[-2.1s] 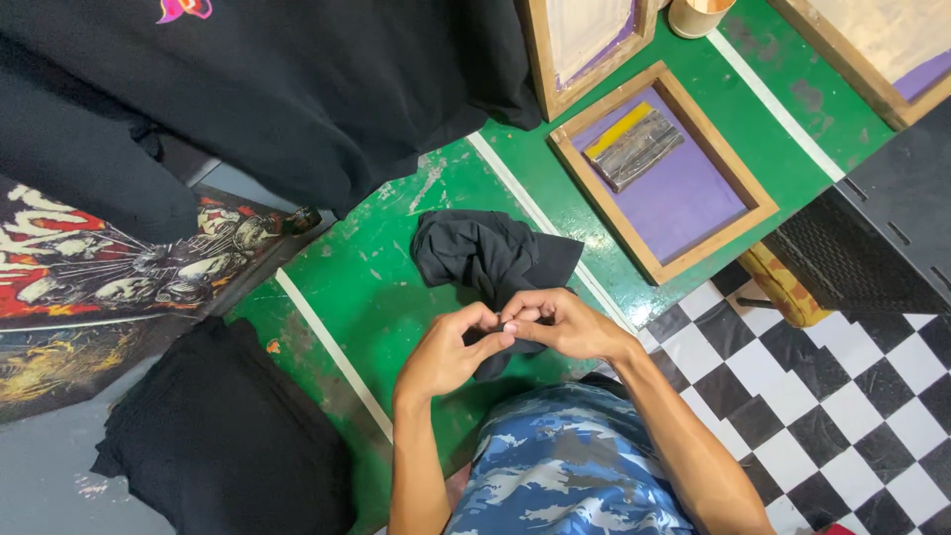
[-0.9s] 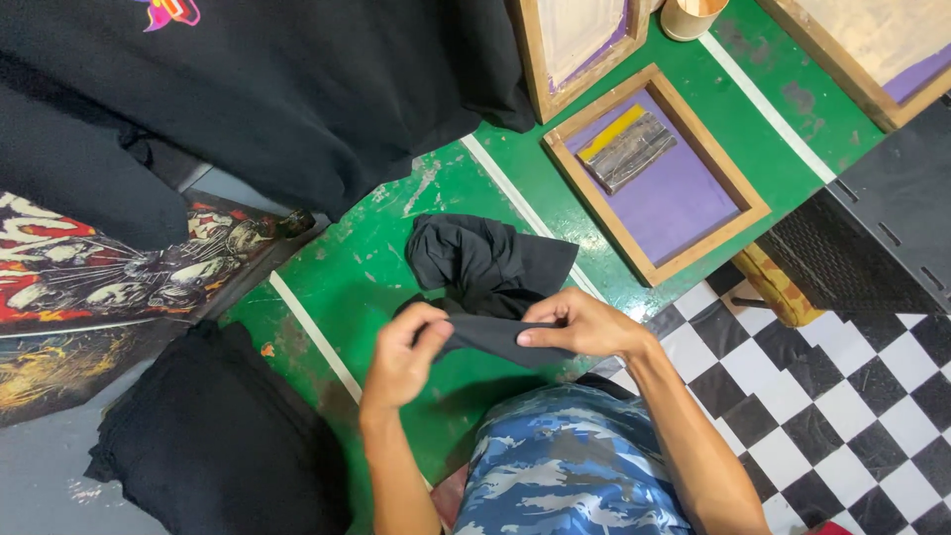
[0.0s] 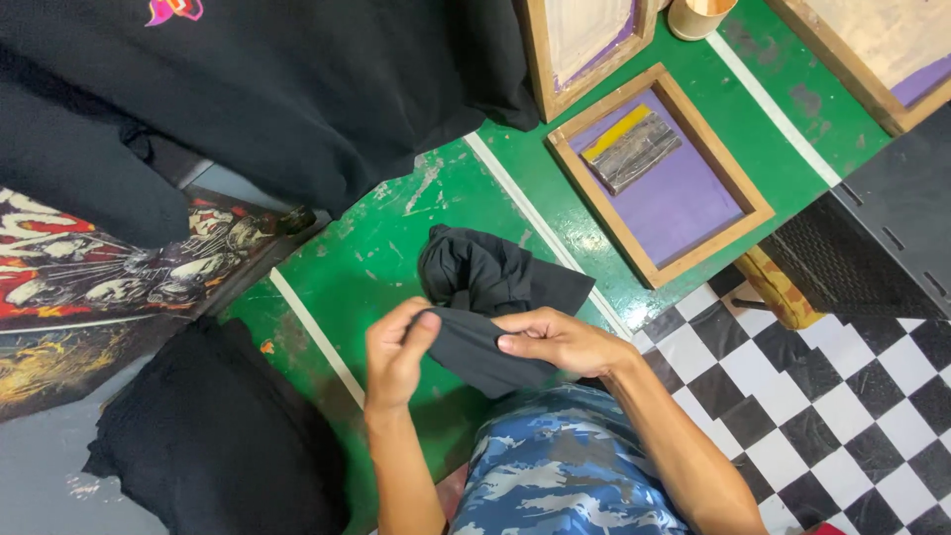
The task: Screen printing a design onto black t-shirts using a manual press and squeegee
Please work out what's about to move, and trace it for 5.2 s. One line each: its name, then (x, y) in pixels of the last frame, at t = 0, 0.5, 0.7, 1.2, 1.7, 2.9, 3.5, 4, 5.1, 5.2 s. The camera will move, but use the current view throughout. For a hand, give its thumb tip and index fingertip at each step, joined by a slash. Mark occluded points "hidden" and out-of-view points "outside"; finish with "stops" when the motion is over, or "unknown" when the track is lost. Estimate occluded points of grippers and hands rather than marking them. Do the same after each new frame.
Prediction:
black t-shirt: (490, 305) (474, 302) (497, 295) (485, 304) (505, 309) (482, 290) (472, 270) (442, 297) (505, 337) (513, 334)
left hand: (433, 313)/(440, 326) (385, 280)/(395, 269) (474, 319)/(474, 273) (380, 305)/(398, 312) (516, 340)/(502, 347) (338, 289)/(312, 283) (499, 326)/(503, 339) (332, 339)/(343, 333) (449, 349)/(439, 332) (468, 351)/(455, 327)
right hand: (489, 341)/(459, 338) (511, 343)/(522, 360) (507, 340)/(495, 345) (526, 346)/(524, 349) (503, 328)/(490, 330) (562, 251)/(579, 210) (497, 377)/(498, 342) (498, 358)/(504, 344) (586, 319)/(578, 324) (593, 314)/(590, 320)

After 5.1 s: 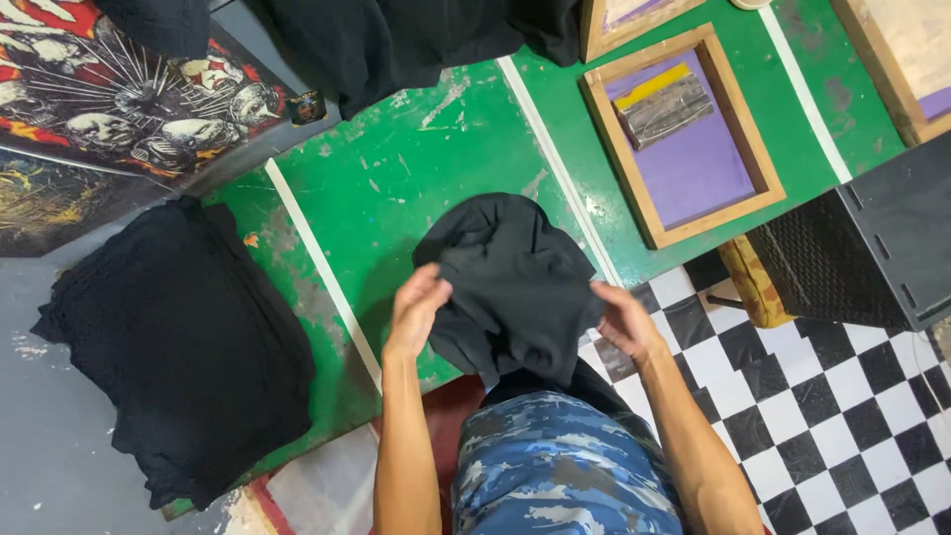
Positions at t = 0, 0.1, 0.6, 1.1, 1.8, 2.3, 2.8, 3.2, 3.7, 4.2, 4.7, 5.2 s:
black t-shirt: (505, 285) (514, 284) (524, 288) (478, 319) (632, 282) (500, 198) (508, 195) (489, 202) (488, 210) (501, 236) (517, 233) (504, 199)
left hand: (445, 287)/(438, 269) (465, 293)/(454, 267) (464, 297)/(468, 285) (352, 361)/(337, 364) (520, 379)/(509, 378) (414, 260)/(399, 259) (437, 182)/(427, 157) (395, 204)/(369, 188) (450, 287)/(449, 305) (476, 353)/(466, 341) (507, 367)/(505, 362) (501, 361)/(482, 383)
right hand: (592, 280)/(581, 285) (600, 276)/(595, 282) (633, 283)/(623, 286) (582, 291)/(585, 300) (718, 95)/(762, 133) (480, 194)/(493, 183) (477, 241)/(496, 187) (483, 209)/(499, 180) (507, 310)/(504, 328) (543, 349)/(543, 365) (434, 257)/(436, 239) (372, 183)/(364, 157)

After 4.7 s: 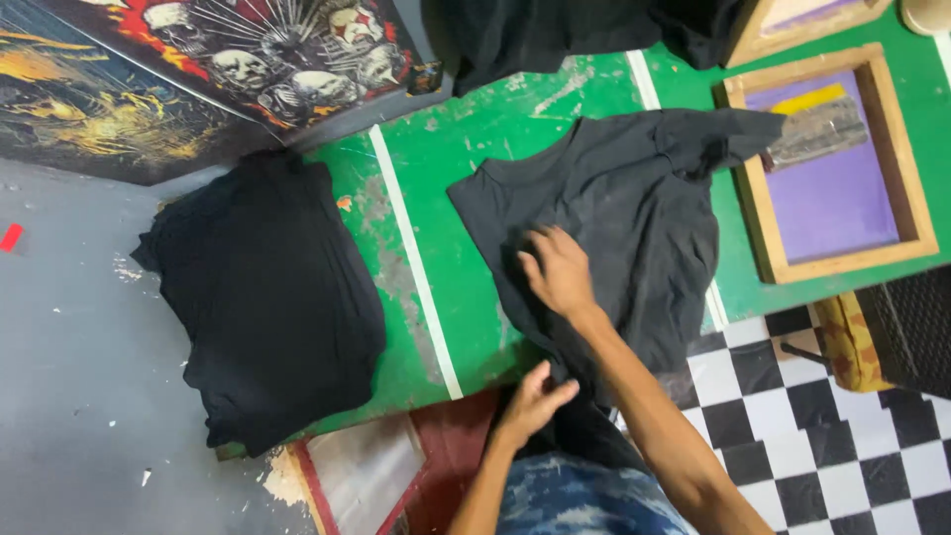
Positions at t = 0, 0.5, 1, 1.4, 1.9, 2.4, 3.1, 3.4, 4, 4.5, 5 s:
black t-shirt: (617, 245) (604, 206) (599, 203) (585, 196) (579, 206) (567, 207) (557, 221) (536, 226) (522, 231) (518, 232) (508, 239)
left hand: (575, 385)/(572, 379) (564, 376)/(540, 395) (580, 387)/(565, 404) (537, 346)/(533, 366) (487, 200)/(486, 208) (469, 221)/(463, 204) (476, 185)/(460, 161) (455, 175)/(436, 157) (456, 177)/(440, 152) (493, 144)/(491, 129) (555, 111)/(558, 100)
right hand: (521, 254)/(525, 236) (465, 164)/(462, 135) (471, 148)/(467, 126) (561, 226)/(563, 221) (526, 352)/(535, 353) (519, 367)/(516, 352) (660, 315)/(662, 318) (690, 304)/(708, 304) (617, 333)/(617, 339) (615, 276)/(621, 282) (598, 211)/(603, 222)

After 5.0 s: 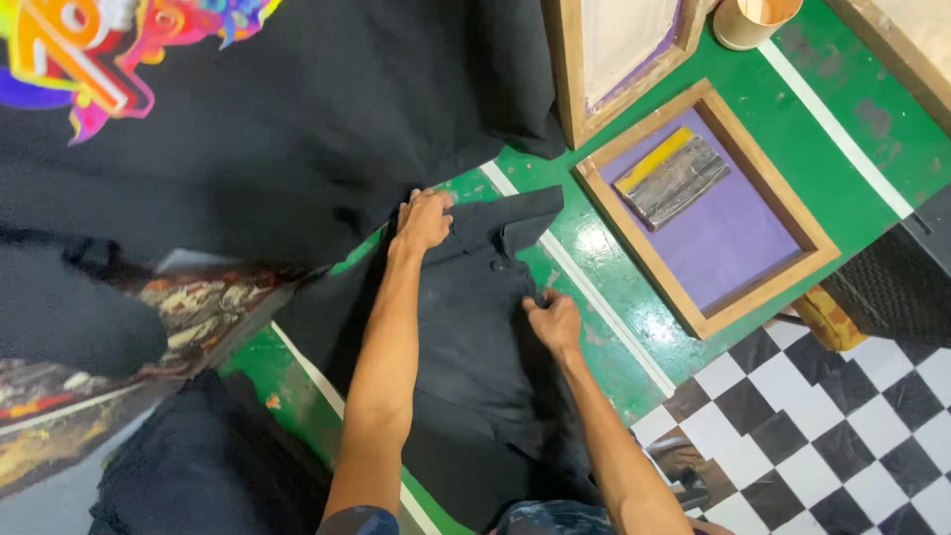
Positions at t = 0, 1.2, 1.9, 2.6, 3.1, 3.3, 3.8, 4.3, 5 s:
black t-shirt: (453, 357) (458, 343) (469, 343) (462, 343) (461, 333) (462, 334) (474, 348) (470, 334) (466, 338)
left hand: (451, 218)/(450, 206) (449, 199)/(438, 173) (470, 211)/(453, 176) (529, 488)/(526, 485) (559, 475)/(537, 482) (553, 453)/(545, 463) (534, 483)/(510, 481) (531, 498)/(512, 489) (399, 420)/(383, 421)
right hand: (525, 300)/(535, 305) (549, 315)/(549, 329) (595, 397)/(601, 387) (613, 379)/(618, 377) (592, 448)/(603, 427) (586, 433)/(586, 418) (608, 446)/(610, 420) (631, 448)/(641, 422) (571, 290)/(581, 277)

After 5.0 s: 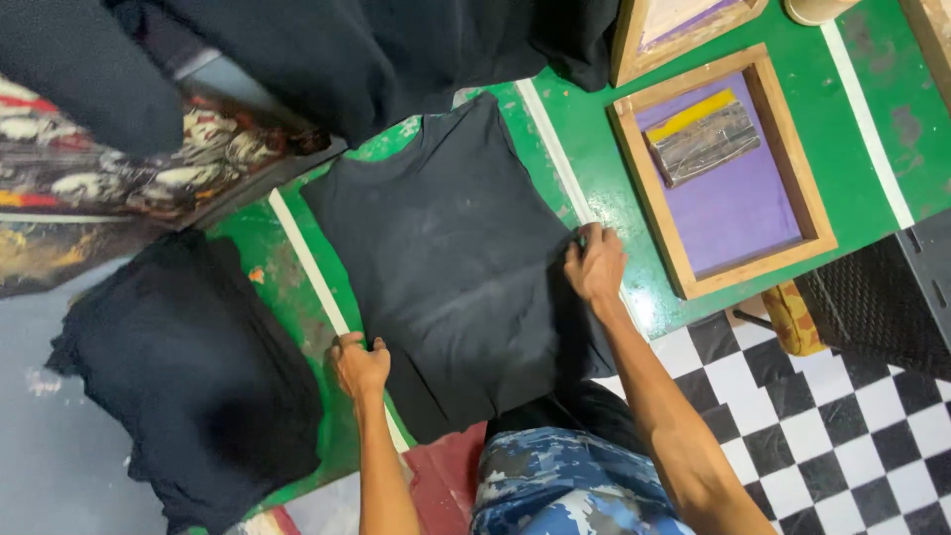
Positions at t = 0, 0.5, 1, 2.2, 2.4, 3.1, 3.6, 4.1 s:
black t-shirt: (458, 275) (453, 276) (469, 272) (485, 277) (485, 274) (482, 269) (476, 265) (474, 276)
left hand: (376, 341)/(360, 339) (397, 225)/(385, 199) (545, 247)/(557, 233) (563, 210)/(563, 200) (523, 170)/(534, 145) (500, 144)/(495, 123) (481, 206)/(473, 171) (456, 373)/(439, 349)
right hand: (571, 247)/(584, 236) (466, 366)/(462, 295) (619, 354)/(661, 365) (596, 388)/(628, 373) (602, 368)/(611, 368) (624, 369)/(642, 363) (523, 364)/(538, 310) (536, 370)/(534, 312)

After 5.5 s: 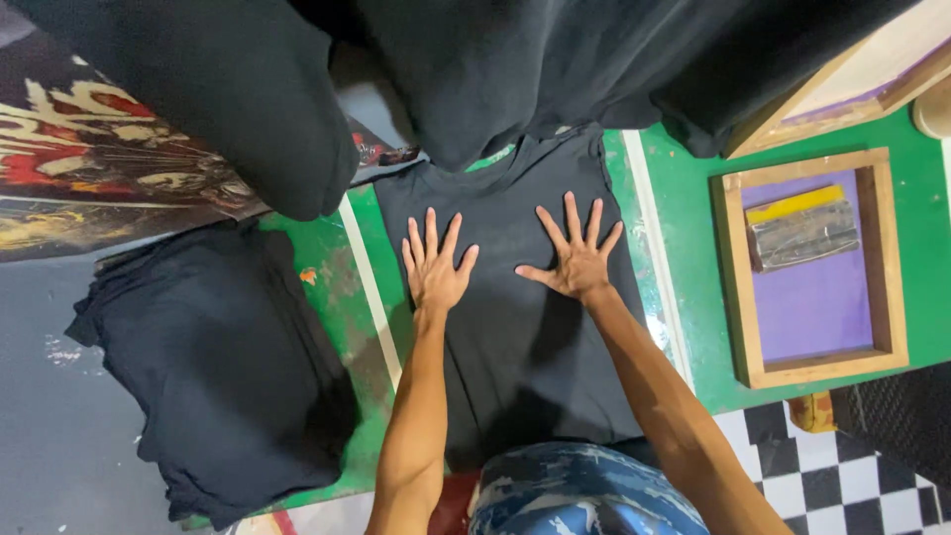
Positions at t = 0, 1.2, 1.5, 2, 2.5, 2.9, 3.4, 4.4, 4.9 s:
small wooden screen frame with purple mesh: (810, 267) (810, 267) (810, 267) (783, 281) (741, 279) (745, 299) (577, 332) (514, 316) (510, 311)
squeegee with yellow blade: (802, 227) (802, 227) (802, 227) (802, 227) (756, 240) (763, 257) (569, 300) (502, 277) (497, 271)
left hand: (475, 250)/(458, 216) (548, 428)/(547, 409) (660, 427)/(660, 409) (755, 329)/(743, 320) (681, 306)/(657, 305) (680, 327)/(650, 315) (522, 372)/(499, 360) (497, 317)/(502, 261) (494, 281)/(503, 250)
right hand: (518, 274)/(537, 210) (608, 404)/(611, 384) (745, 399)/(749, 388) (858, 318)/(850, 299) (817, 303)/(823, 277) (839, 322)/(836, 287) (649, 354)/(656, 322) (582, 320)/(587, 288) (578, 319)/(576, 289)

